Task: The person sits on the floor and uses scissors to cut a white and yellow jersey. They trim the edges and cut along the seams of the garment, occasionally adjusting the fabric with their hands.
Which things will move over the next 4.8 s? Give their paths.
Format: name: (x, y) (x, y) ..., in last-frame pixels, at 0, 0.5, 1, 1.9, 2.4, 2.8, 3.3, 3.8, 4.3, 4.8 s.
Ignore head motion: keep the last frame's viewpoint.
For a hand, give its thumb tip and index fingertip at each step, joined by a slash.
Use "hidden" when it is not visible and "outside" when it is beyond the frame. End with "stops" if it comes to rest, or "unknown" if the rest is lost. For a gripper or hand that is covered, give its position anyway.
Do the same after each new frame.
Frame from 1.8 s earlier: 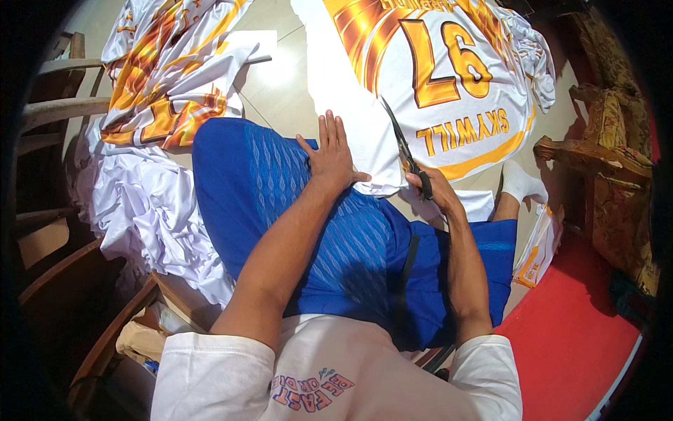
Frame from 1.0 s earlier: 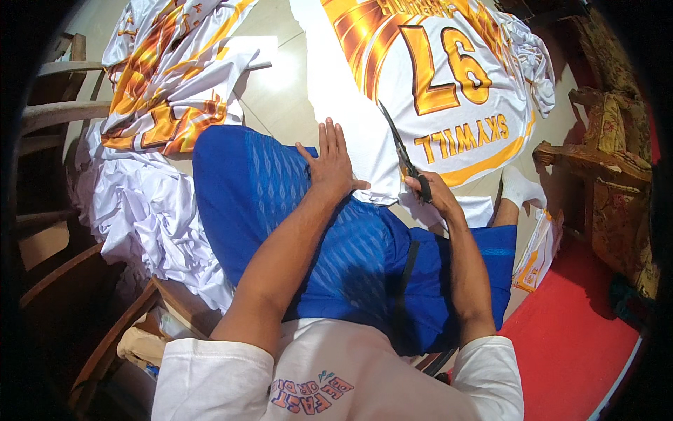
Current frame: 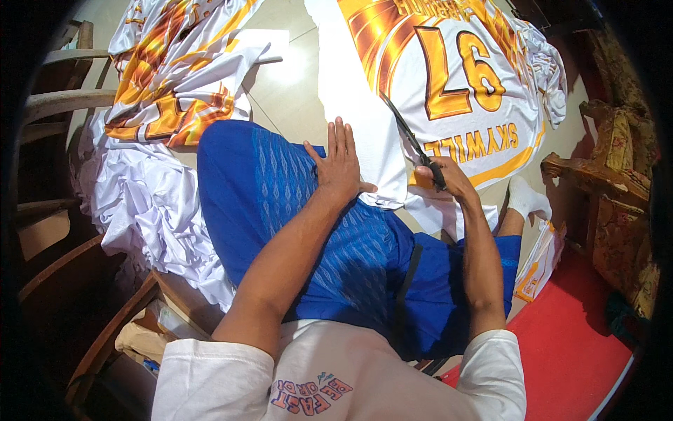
large black scissors: (419, 151) (417, 146) (424, 145) (422, 137) (428, 130) (434, 124) (427, 133) (409, 134) (391, 144) (390, 141)
right hand: (415, 168)/(428, 178) (417, 161)/(425, 175) (420, 163)/(435, 171) (423, 157)/(437, 161) (434, 154)/(440, 153) (441, 149)/(455, 141) (434, 152)/(439, 156) (407, 152)/(418, 160) (380, 156)/(388, 171) (379, 153)/(389, 170)

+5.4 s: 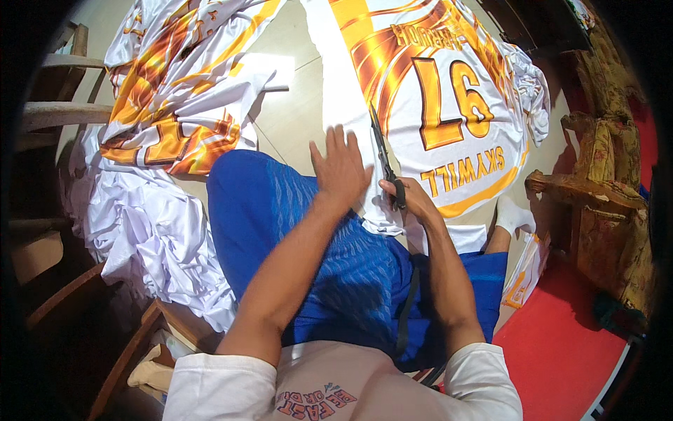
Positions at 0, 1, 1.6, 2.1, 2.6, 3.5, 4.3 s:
large black scissors: (388, 169) (383, 157) (380, 140) (376, 127) (374, 122) (372, 106) (369, 95)
left hand: (370, 172)/(346, 131) (348, 160)/(322, 101) stops
right hand: (380, 181)/(386, 198) (373, 172)/(385, 185) (371, 150)/(382, 167) (368, 136)/(378, 160) (365, 131)/(380, 153) (368, 115)/(377, 141) (362, 105)/(374, 128)

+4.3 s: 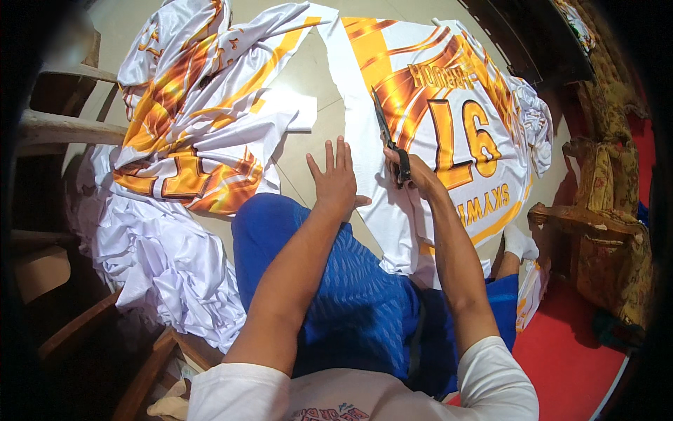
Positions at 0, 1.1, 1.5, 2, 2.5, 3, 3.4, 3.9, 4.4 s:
large black scissors: (389, 140) (387, 126) (385, 123) (385, 127) (383, 120) (379, 114) (379, 109) (373, 100) (373, 89)
right hand: (382, 150)/(392, 172) (384, 132)/(392, 158) (380, 132)/(389, 156) (375, 140)/(392, 153) (376, 128)/(386, 148) (370, 122)/(382, 139) (371, 114)/(382, 138) (367, 106)/(380, 127) (365, 94)/(375, 114)

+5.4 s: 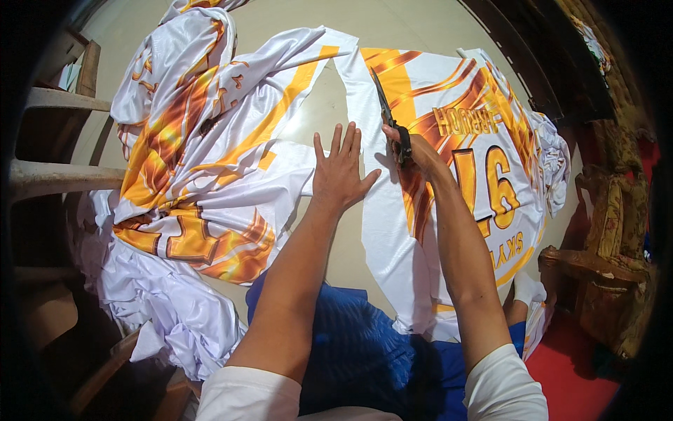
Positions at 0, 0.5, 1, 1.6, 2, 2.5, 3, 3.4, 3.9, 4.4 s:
large black scissors: (390, 120) (392, 121) (384, 104) (383, 101) (384, 102) (380, 94) (376, 91) (376, 96) (374, 89) (370, 85)
right hand: (382, 126)/(391, 149) (381, 128)/(392, 149) (377, 112)/(388, 133) (380, 107)/(389, 133) (378, 108)/(389, 131) (372, 101)/(383, 123) (366, 93)/(379, 115) (367, 99)/(381, 120) (367, 91)/(379, 115) (360, 89)/(375, 108)

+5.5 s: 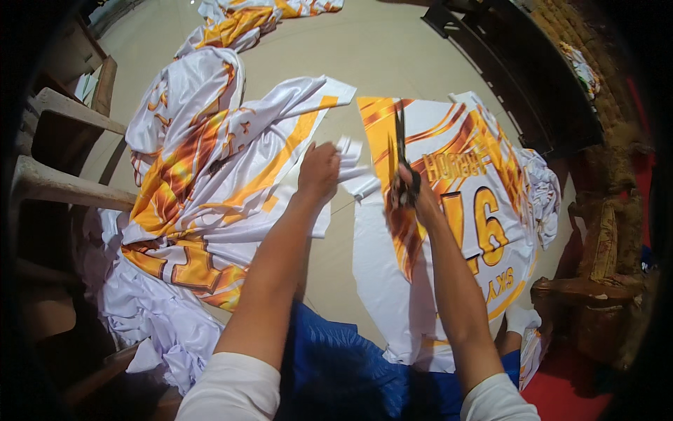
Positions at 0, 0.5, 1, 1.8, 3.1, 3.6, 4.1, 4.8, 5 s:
large black scissors: (402, 160) (488, 330) (504, 362) (487, 348) (480, 356) (510, 284) (506, 254) (480, 344) (466, 363)
white and yellow number 97 jersey: (469, 226) (469, 226) (469, 226) (469, 226) (450, 230) (429, 200) (429, 203) (415, 233) (423, 234)
white fabric strip: (376, 253) (395, 335) hidden hidden hidden hidden hidden hidden hidden
left hand: (337, 161)/(337, 154) (372, 316)/(371, 308) (94, 255)/(84, 248) (194, 348)/(187, 334) (384, 236)/(387, 177) (354, 258)/(354, 211) (345, 277)/(324, 224) (322, 284)/(303, 260) (382, 285)/(370, 250)
right hand: (398, 168)/(394, 188) (477, 339)/(466, 344) (494, 363)/(482, 366) (480, 353)/(473, 358) (466, 362)/(464, 365) (499, 287)/(497, 298) (496, 275)/(503, 272) (469, 352)/(467, 358) (457, 375)/(453, 381)

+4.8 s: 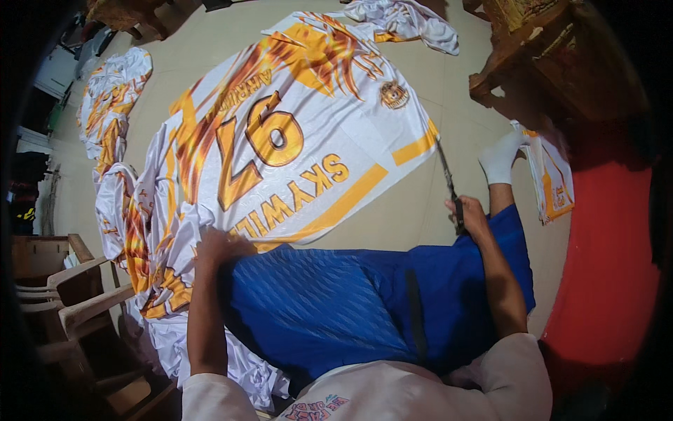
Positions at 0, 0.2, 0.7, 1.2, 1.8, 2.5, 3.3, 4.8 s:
large black scissors: (450, 187) (449, 217) (423, 207) (426, 207) (426, 203) (430, 203) (425, 194) (406, 184)
left hand: (246, 239)/(228, 233) (289, 205)/(261, 189) (351, 206)/(305, 185) (359, 200)/(309, 179) unknown
right hand: (443, 203)/(452, 211) (445, 235)/(453, 244) (426, 226)/(436, 232) (430, 224)/(440, 228) (429, 220)/(441, 224) (434, 223)/(449, 223) (431, 213)/(444, 211) (410, 204)/(425, 205)

